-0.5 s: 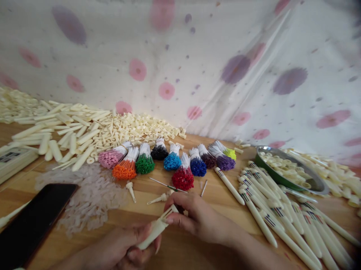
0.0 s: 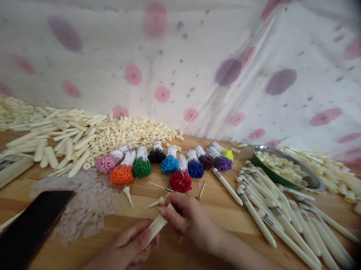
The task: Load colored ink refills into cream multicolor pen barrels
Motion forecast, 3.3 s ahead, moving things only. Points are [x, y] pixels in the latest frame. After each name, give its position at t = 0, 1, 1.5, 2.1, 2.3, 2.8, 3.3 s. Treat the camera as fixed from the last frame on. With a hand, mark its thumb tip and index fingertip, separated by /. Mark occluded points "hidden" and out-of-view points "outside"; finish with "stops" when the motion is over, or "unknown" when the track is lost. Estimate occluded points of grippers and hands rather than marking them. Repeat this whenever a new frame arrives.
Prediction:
cream multicolor pen barrel: [155, 228] [156, 225] [152, 215] [154, 245] [152, 241] [157, 221] [154, 216]
right hand: [159, 211]/[167, 220] [161, 215]/[166, 219] [161, 210]/[164, 213] [163, 214]/[174, 231] [163, 213]/[173, 228] [162, 197]/[170, 213] [162, 196]/[169, 213]

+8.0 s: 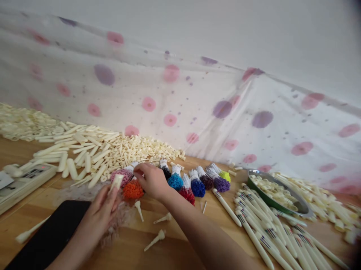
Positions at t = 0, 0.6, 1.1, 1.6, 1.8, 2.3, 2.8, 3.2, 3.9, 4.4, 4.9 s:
cream multicolor pen barrel: hidden [110, 196] [112, 198] [145, 215] [143, 216] [144, 217] [145, 220] [147, 219] [146, 219] [149, 223] [151, 224]
pink ink refill: hidden hidden [120, 182] [176, 195] [177, 199] [170, 206] [166, 212] [164, 214] [161, 214] hidden hidden
right hand: [136, 173]/[134, 173] [125, 177]/[124, 178] [123, 196]/[117, 201] [193, 189]/[196, 190] [194, 194]/[198, 196] [183, 202]/[185, 205] [174, 210]/[176, 212] [166, 206]/[170, 216] [167, 215]/[161, 219] [169, 219]/[161, 222] [166, 220]/[162, 231]

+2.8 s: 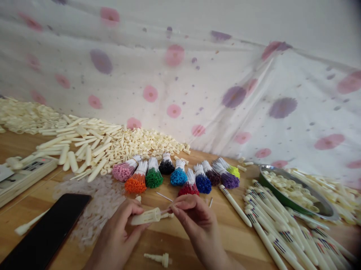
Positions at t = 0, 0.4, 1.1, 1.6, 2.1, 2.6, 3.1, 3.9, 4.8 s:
cream multicolor pen barrel: [145, 218] [146, 217] [145, 216] [148, 220] [150, 223] [147, 216] [129, 200] [128, 207] [146, 214]
orange ink refill: hidden hidden hidden hidden hidden hidden hidden [142, 199] [179, 210]
left hand: [144, 219]/[143, 219] [141, 216]/[144, 217] [143, 215]/[143, 215] [143, 220]/[145, 220] [139, 221]/[149, 222] [137, 217]/[146, 216] [133, 205]/[132, 201] [138, 188]/[135, 190] [138, 213]/[142, 214]
right hand: [174, 210]/[177, 212] [166, 205]/[171, 214] [167, 215]/[161, 218] [170, 219]/[161, 222] [166, 220]/[161, 232] [165, 221]/[156, 220] [147, 183]/[151, 188] [147, 195]/[151, 209] [197, 210]/[199, 217]

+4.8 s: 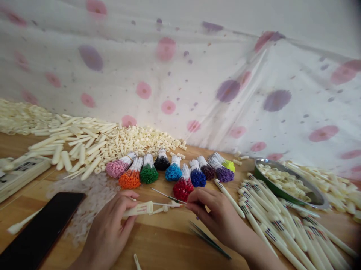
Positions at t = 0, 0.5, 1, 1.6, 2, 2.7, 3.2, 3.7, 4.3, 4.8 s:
cream multicolor pen barrel: [138, 210] [137, 211] [141, 215] [146, 220] [144, 218] [147, 219] [145, 219] [148, 223] [148, 223] [142, 212]
orange ink refill: [170, 205] [176, 204] [168, 214] [165, 214] [161, 216] [160, 221] [159, 221] [151, 225] [149, 226] [142, 212]
left hand: [131, 209]/[134, 210] [129, 210]/[133, 212] [129, 213]/[137, 215] [132, 217]/[142, 220] [129, 216]/[139, 217] [130, 217]/[141, 218] [131, 216]/[140, 218] [133, 219]/[143, 222] [134, 218]/[143, 224] [138, 215]/[145, 201]
right hand: [188, 204]/[190, 211] [194, 203]/[196, 209] [183, 211]/[184, 218] [170, 211]/[170, 221] [171, 214]/[163, 213] [162, 217]/[157, 229] [161, 221]/[153, 228] [158, 224]/[152, 238] [162, 228]/[153, 231] [164, 181]/[163, 184]

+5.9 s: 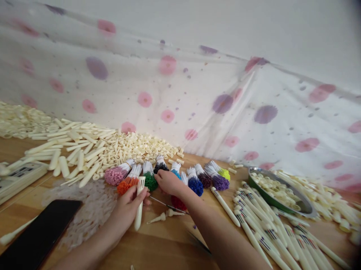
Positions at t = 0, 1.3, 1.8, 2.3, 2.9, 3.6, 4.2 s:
cream multicolor pen barrel: [139, 203] [143, 200] [144, 201] [146, 204] [147, 206] [130, 205] [146, 203]
green ink refill: hidden hidden hidden [159, 186] [156, 194] [159, 201] [179, 187]
left hand: [151, 189]/[148, 192] [151, 185]/[148, 188] [153, 187]/[149, 188] [155, 189]/[153, 191] [156, 190]/[156, 190] [148, 191]/[142, 196] [154, 205]/[152, 204]

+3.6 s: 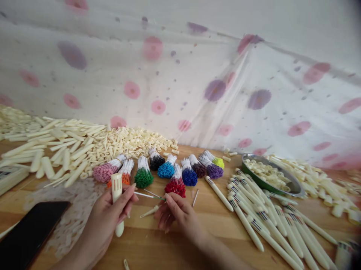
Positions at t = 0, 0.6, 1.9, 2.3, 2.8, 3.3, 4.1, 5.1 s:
cream multicolor pen barrel: [118, 203] [135, 199] [146, 212] [147, 213] [147, 215] [147, 214] [149, 219] [148, 215]
orange ink refill: hidden hidden [149, 214] [149, 215] [150, 216] [150, 217] [153, 223] hidden
green ink refill: [149, 196] [171, 180] [173, 203] [170, 203] [176, 203] [175, 205] [166, 217] [159, 213]
left hand: [136, 188]/[132, 192] [144, 201]/[143, 200] [145, 214]/[148, 214] [146, 217]/[149, 215] [146, 219]/[150, 215] [145, 217]/[149, 215] [149, 223]/[153, 216] [141, 219]/[149, 209]
right hand: [168, 197]/[162, 208] [186, 179]/[187, 189] [185, 196]/[184, 206] [185, 201]/[179, 202] [189, 198]/[187, 204] [189, 201]/[187, 206] [171, 217]/[165, 217] [161, 212]/[149, 221]

